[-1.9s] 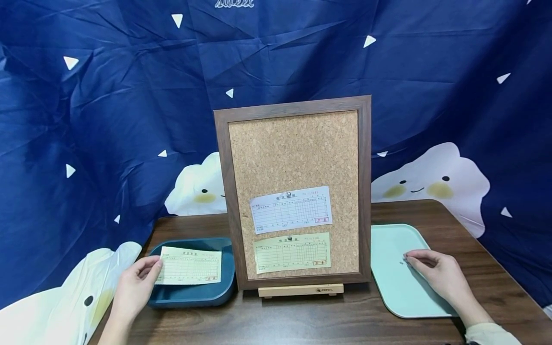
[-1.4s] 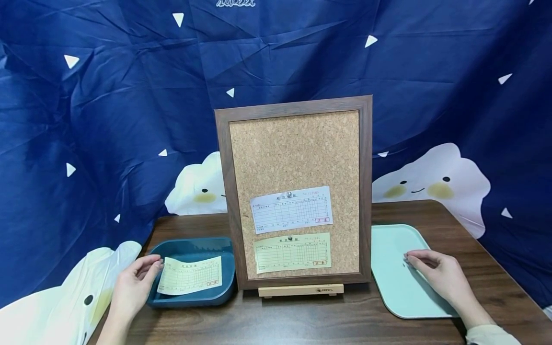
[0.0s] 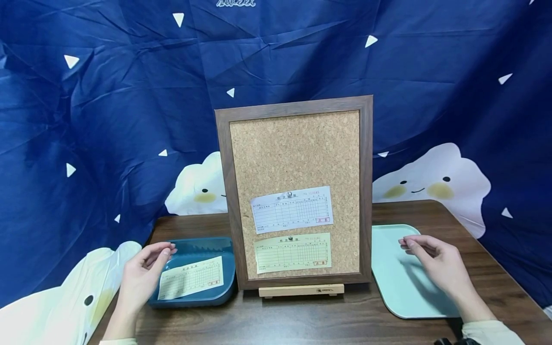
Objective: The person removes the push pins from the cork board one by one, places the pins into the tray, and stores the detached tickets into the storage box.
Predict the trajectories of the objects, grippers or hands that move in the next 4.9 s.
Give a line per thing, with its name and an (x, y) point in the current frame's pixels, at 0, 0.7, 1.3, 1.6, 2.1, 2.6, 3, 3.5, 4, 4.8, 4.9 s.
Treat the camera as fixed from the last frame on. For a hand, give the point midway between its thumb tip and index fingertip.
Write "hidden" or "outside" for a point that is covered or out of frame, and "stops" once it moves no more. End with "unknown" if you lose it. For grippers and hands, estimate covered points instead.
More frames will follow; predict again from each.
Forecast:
left hand: (177, 246) (189, 238) (197, 236) (201, 234) (206, 231) (211, 229) (216, 227) (222, 225) (227, 224) (232, 222) (233, 221)
right hand: (411, 240) (407, 233) (404, 228) (402, 228) (401, 226) (399, 224) (398, 224) (395, 222) (395, 219) (389, 217) (387, 216)

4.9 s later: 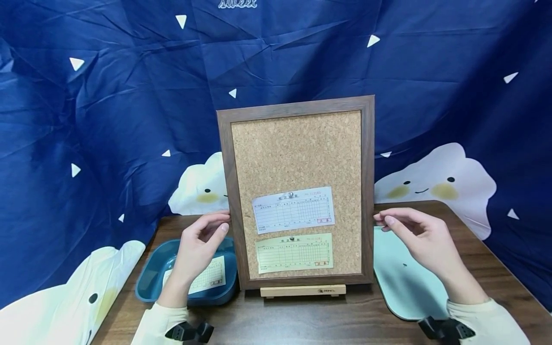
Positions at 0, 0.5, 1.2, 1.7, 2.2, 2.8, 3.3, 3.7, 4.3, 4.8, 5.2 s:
left hand: (235, 222) (240, 219) (243, 216) (247, 215) (251, 214) (255, 212) (257, 212) (260, 213) (265, 215) stops
right hand: (389, 217) (378, 214) (361, 214) (353, 210) (348, 210) (338, 208) (333, 206) (329, 206) (321, 206) (316, 204) (311, 204)

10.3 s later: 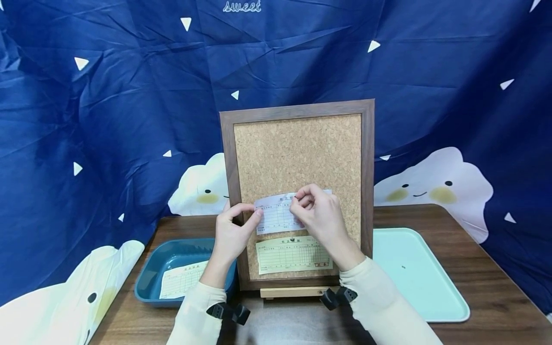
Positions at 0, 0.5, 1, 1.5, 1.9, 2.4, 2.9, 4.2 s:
lavender-white paper ticket: (292, 213) (292, 212) (293, 212) (293, 212) (290, 211) (287, 211) (281, 210) (269, 212)
small dark push pin: (294, 196) (295, 197) (296, 198) (301, 199) (305, 200) (307, 200) (308, 201) (314, 203)
left hand: (267, 211) (268, 210) (268, 210) (266, 210) (263, 210) (260, 211) (254, 209) (243, 210)
right hand: (302, 201) (303, 202) (304, 204) (308, 204) (312, 204) (315, 205) (316, 205) (322, 205)

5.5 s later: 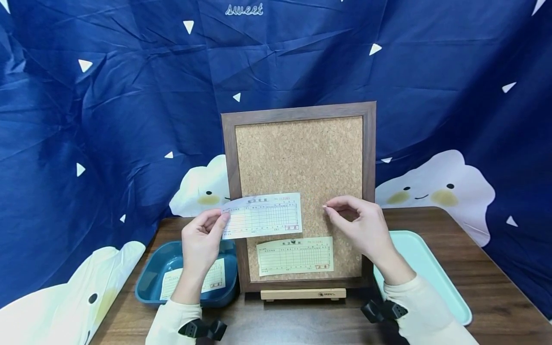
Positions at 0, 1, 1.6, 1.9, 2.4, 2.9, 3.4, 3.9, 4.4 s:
lavender-white paper ticket: (261, 216) (254, 217) (247, 216) (246, 216) (241, 217) (236, 220) (230, 221) (224, 224) (217, 227)
small dark push pin: (324, 207) (340, 206) (349, 208) (353, 208) (358, 210) (364, 212) (373, 216) (382, 220) (387, 224)
left hand: (234, 213) (224, 215) (218, 215) (216, 215) (212, 217) (207, 219) (201, 221) (195, 223) (188, 226)
right hand: (333, 208) (350, 208) (358, 210) (361, 210) (368, 212) (374, 214) (382, 217) (391, 220) (395, 225)

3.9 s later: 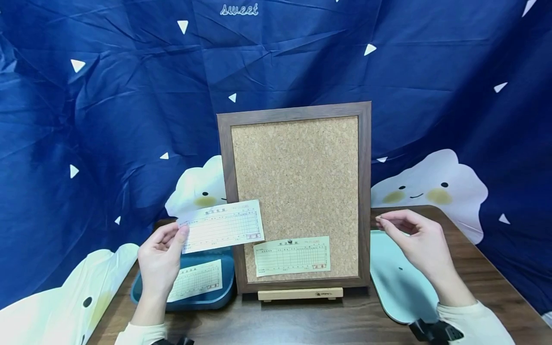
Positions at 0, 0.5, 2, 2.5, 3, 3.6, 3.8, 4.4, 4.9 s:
lavender-white paper ticket: (221, 225) (213, 228) (195, 244) (190, 250) (188, 254) (187, 260) (188, 261) (189, 266) (190, 269)
small dark push pin: (378, 219) (383, 223) (396, 241) (398, 247) (400, 250) (402, 257) (404, 260) (407, 265) (408, 269)
left hand: (191, 224) (184, 228) (166, 242) (162, 249) (159, 253) (159, 258) (160, 259) (163, 262) (165, 264)
right hand: (387, 219) (391, 224) (404, 243) (406, 248) (408, 252) (411, 259) (411, 262) (414, 268) (416, 270)

